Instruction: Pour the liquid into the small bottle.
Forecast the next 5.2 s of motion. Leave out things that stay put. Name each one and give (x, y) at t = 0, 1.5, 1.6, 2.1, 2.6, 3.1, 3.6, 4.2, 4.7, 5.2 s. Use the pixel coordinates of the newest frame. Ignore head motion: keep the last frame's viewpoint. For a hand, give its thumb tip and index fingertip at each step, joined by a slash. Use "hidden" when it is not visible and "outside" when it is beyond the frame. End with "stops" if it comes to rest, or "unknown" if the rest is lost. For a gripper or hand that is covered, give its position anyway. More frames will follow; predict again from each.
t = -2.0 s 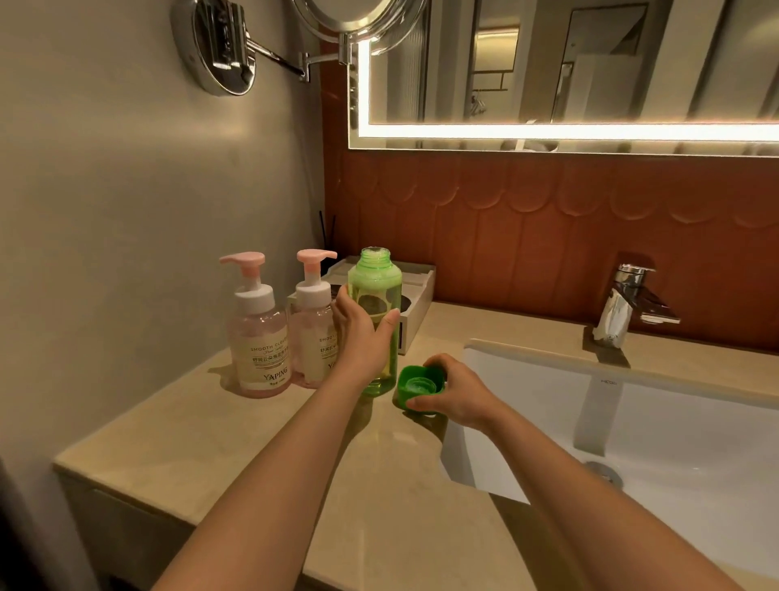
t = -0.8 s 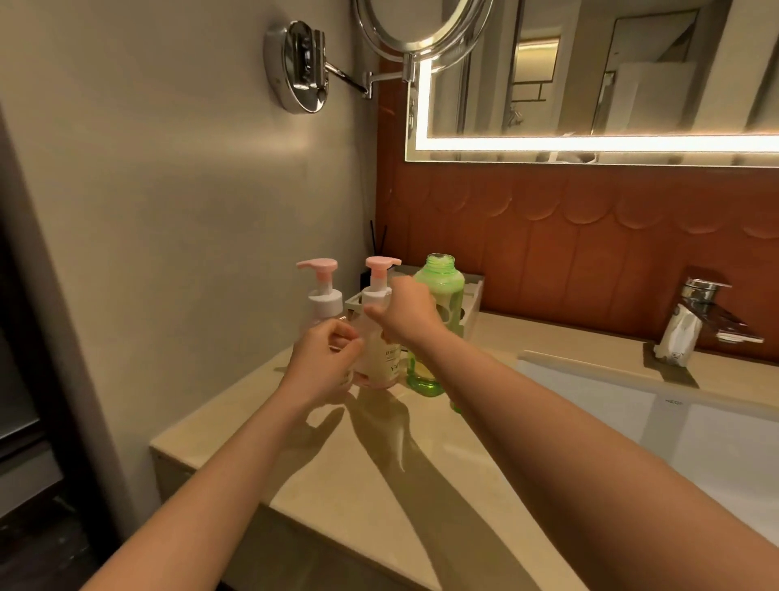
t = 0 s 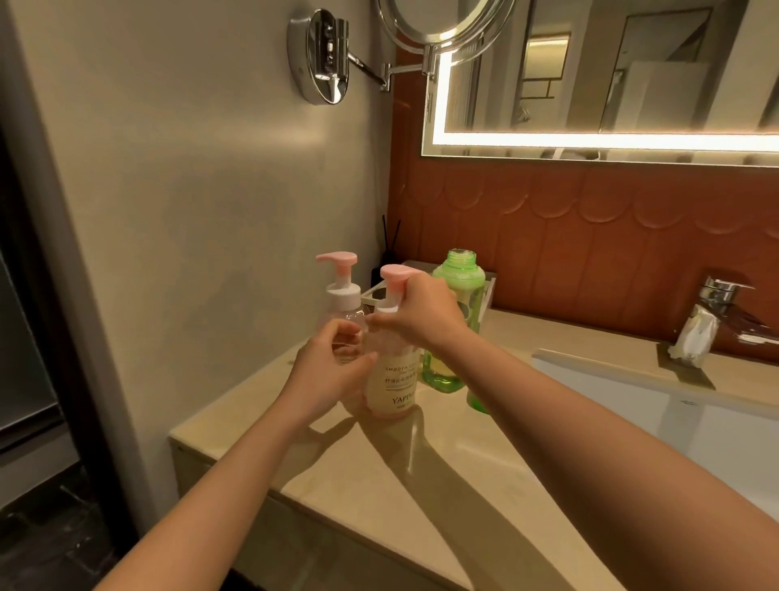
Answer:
small pink bottle: (392, 372) (455, 463) (457, 461) (464, 458) (456, 454) (458, 455) (457, 455) (458, 455) (463, 454) (467, 453)
pink and white pump head: (396, 292) (463, 357) (465, 358) (472, 359) (475, 360) (469, 357) (471, 357) (475, 357) (527, 316) (602, 303)
left hand: (375, 353)/(365, 331) (481, 468)/(460, 391) (488, 472)/(457, 388) (492, 476)/(460, 396) (487, 475)/(458, 403) (498, 466)/(463, 396) (493, 463)/(460, 394) (488, 467)/(459, 400) (499, 478)/(467, 400) (511, 475)/(464, 385)
right hand: (359, 316)/(386, 297) (435, 399)/(418, 360) (453, 397)/(438, 342) (470, 403)/(445, 342) (440, 393)/(450, 357) (423, 396)/(461, 340) (422, 398)/(457, 326) (439, 397)/(459, 345) (506, 357)/(497, 309) (598, 326)/(578, 301)

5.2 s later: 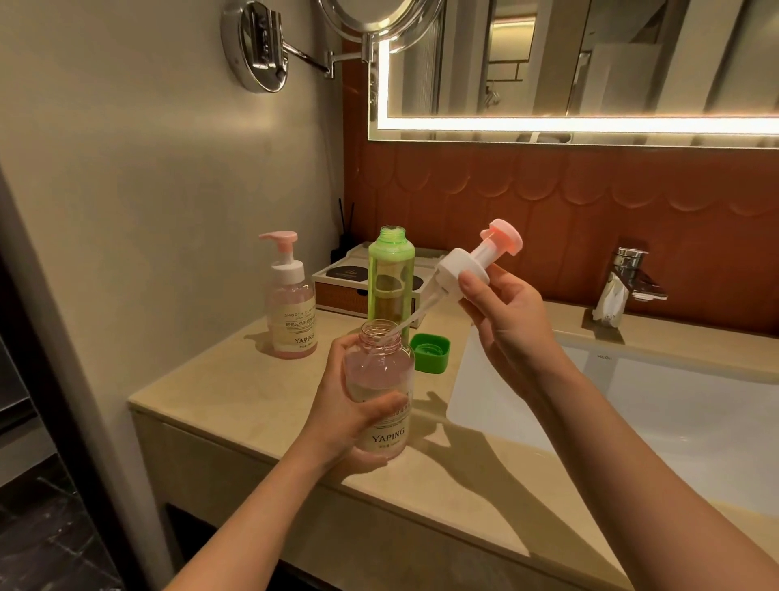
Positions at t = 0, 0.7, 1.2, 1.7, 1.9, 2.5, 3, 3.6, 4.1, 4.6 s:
small pink bottle: (379, 392) (357, 369) (345, 336) (347, 313) (346, 308) (332, 308) stops
pink and white pump head: (472, 261) (495, 283) (434, 294) (384, 367) (378, 368) (374, 364) (364, 356) (374, 358) (374, 358) hidden
small pink bottle: (291, 318) (291, 318) (291, 318) (291, 318) (291, 318) (291, 318) (289, 316) (283, 339) (305, 381) (338, 395)
pink and white pump head: (286, 260) (286, 260) (286, 260) (286, 260) (286, 260) (286, 260) (285, 258) (281, 275) (304, 301) (342, 310)
left hand: (408, 404)/(376, 337) (376, 374)/(348, 322) (359, 333)/(325, 296) (361, 317)/(321, 284) (359, 313)/(323, 281) (336, 299)/(319, 282) (311, 283)/(264, 258) (308, 311)/(286, 291) (327, 352)/(310, 320) (371, 385)/(347, 336)
right hand: (463, 278)/(457, 261) (487, 277)/(483, 282) (416, 311)/(422, 293) (390, 385)/(385, 355) (377, 386)/(376, 348) (370, 381)/(374, 338) (356, 349)/(359, 317) (354, 340)/(354, 317) (348, 327)/(348, 306) (310, 337)/(315, 316)

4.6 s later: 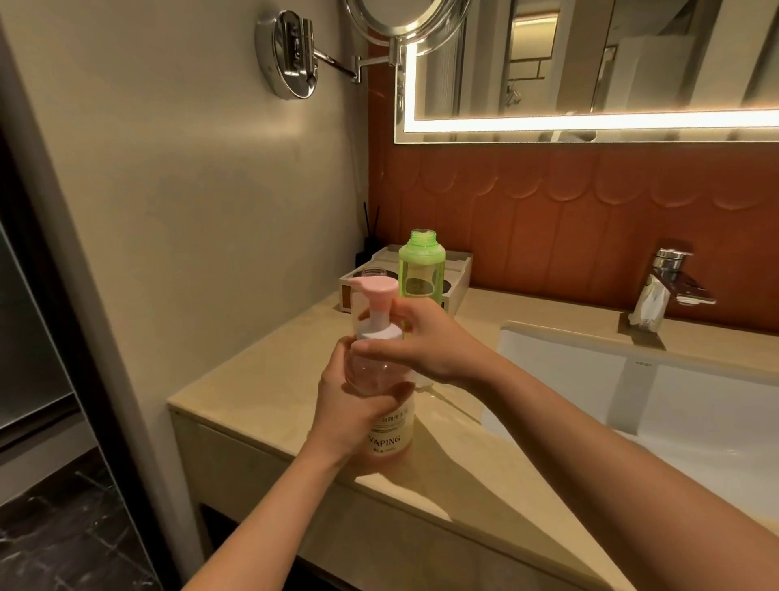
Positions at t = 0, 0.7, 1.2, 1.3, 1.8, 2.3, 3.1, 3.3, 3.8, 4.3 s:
small pink bottle: (381, 402) (389, 406) (391, 409) (394, 410) (402, 411) (402, 412) (400, 412) (401, 413) (402, 408) (400, 404)
pink and white pump head: (380, 316) (388, 321) (392, 324) (395, 322) (401, 324) (401, 327) (398, 324) (400, 326) (414, 295) (470, 260)
left hand: (408, 391)/(382, 341) (415, 404)/(406, 360) (416, 401)/(401, 350) (423, 397)/(402, 353) (431, 395)/(406, 350) (436, 403)/(403, 347) (431, 405)/(399, 351) (435, 403)/(402, 352) (418, 412)/(401, 357) (429, 402)/(401, 348)
right hand: (348, 342)/(352, 321) (358, 358)/(357, 346) (374, 361)/(377, 305) (356, 360)/(378, 304) (361, 361)/(394, 305) (378, 375)/(385, 301) (369, 356)/(385, 307) (367, 365)/(382, 304) (390, 323)/(389, 287) (449, 287)/(443, 253)

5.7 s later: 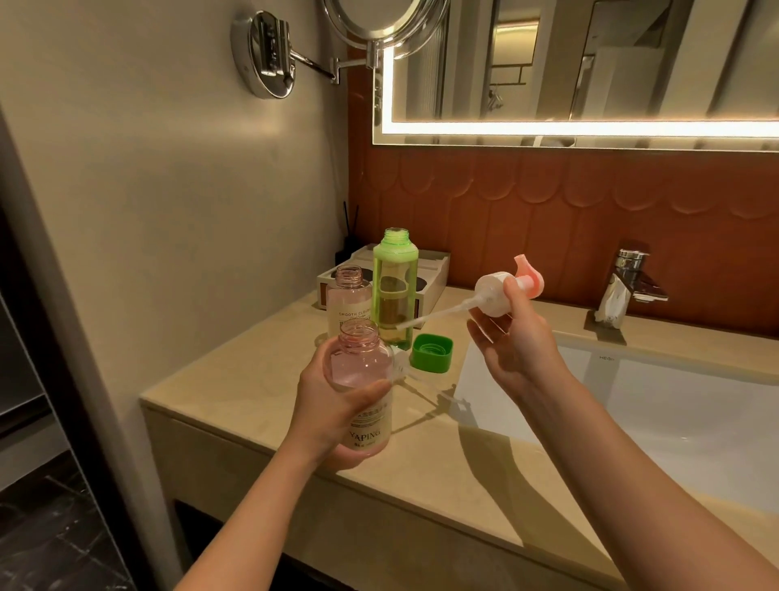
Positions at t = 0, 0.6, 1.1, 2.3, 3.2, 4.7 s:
tall green bottle: (394, 290) (394, 290) (394, 290) (394, 290) (390, 289) (560, 364)
small pink bottle: (360, 389) (297, 369) (290, 363) (310, 374) (322, 368) (407, 410)
pink and white pump head: (505, 290) (362, 340) (338, 358) (350, 356) stops
left hand: (391, 387)/(364, 341) (323, 360)/(297, 323) (319, 353)/(291, 318) (339, 373)/(315, 330) (345, 370)/(327, 325) (431, 412)/(406, 356)
right hand: (500, 281)/(498, 294) (348, 364)/(363, 343) (336, 368)/(350, 347) (384, 277)/(423, 243) (373, 276)/(396, 251) (522, 350)/(537, 287)

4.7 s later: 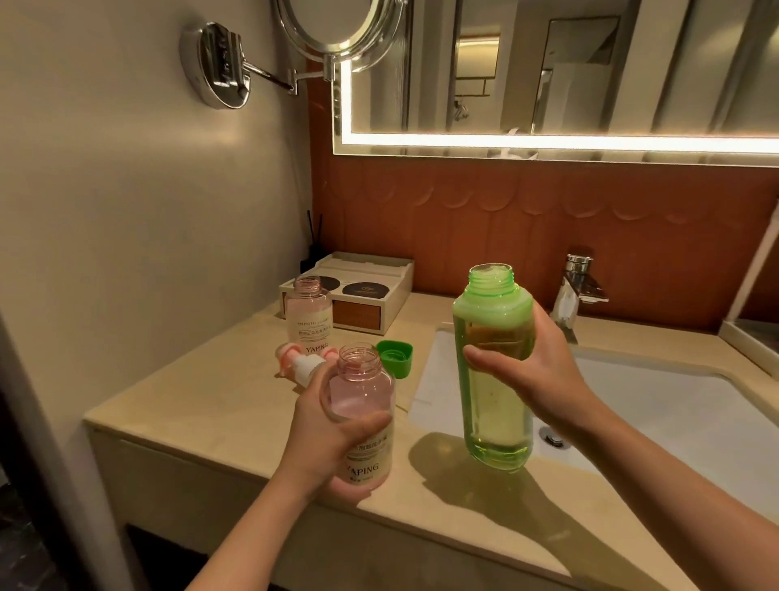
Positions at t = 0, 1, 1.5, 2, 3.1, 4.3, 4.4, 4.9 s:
tall green bottle: (494, 368) (495, 376) (481, 369) (486, 360) (488, 347) (493, 344) stops
small pink bottle: (362, 418) (401, 409) (399, 403) stops
left hand: (385, 419)/(361, 364) (434, 413)/(403, 359) stops
right hand: (463, 355)/(479, 294) (455, 386)/(462, 322) (448, 390)/(446, 326) (454, 388)/(443, 326) (456, 385)/(440, 320) stops

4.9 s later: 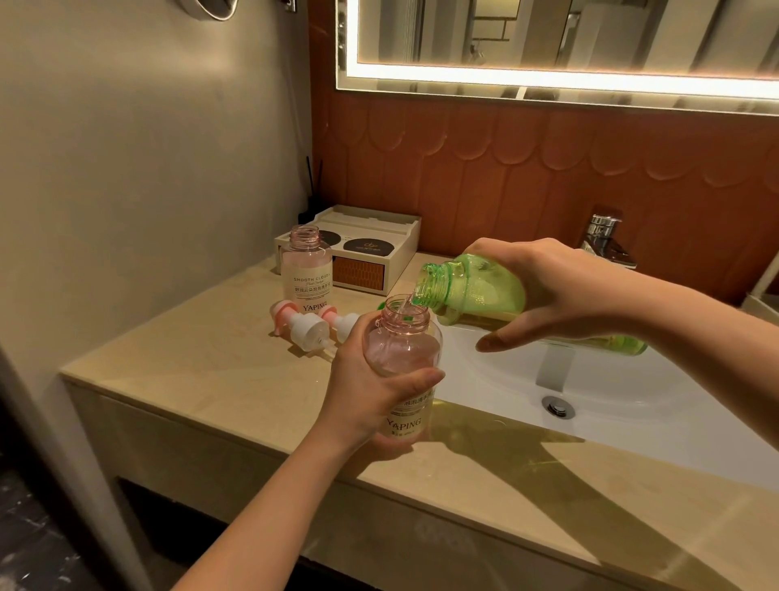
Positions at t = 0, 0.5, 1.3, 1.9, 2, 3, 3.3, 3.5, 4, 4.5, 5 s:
tall green bottle: (523, 303) (525, 301) (526, 298) (527, 296) (527, 294) (527, 293) (526, 293) (526, 292) (517, 308) (493, 321) (458, 301)
small pink bottle: (403, 369) (403, 369) (403, 369) (403, 370) (404, 370) (404, 370) (404, 370) (404, 371) (403, 370) (398, 374) (329, 365)
left hand: (442, 378)/(409, 320) (444, 378)/(408, 319) (443, 377)/(406, 319) (435, 378)/(408, 322) (439, 378)/(409, 320) (447, 378)/(409, 319) (441, 378)/(410, 320) (441, 377)/(409, 320) (442, 378)/(411, 321) (441, 380)/(404, 323) (367, 371)/(328, 306)
right hand: (472, 350)/(453, 275) (473, 351)/(453, 275) (475, 348)/(451, 268) (477, 348)/(453, 266) (477, 346)/(452, 265) (476, 345)/(451, 263) (477, 345)/(451, 266) (476, 345)/(448, 263) (472, 352)/(449, 275) (450, 328)/(452, 262) (429, 269)/(453, 223)

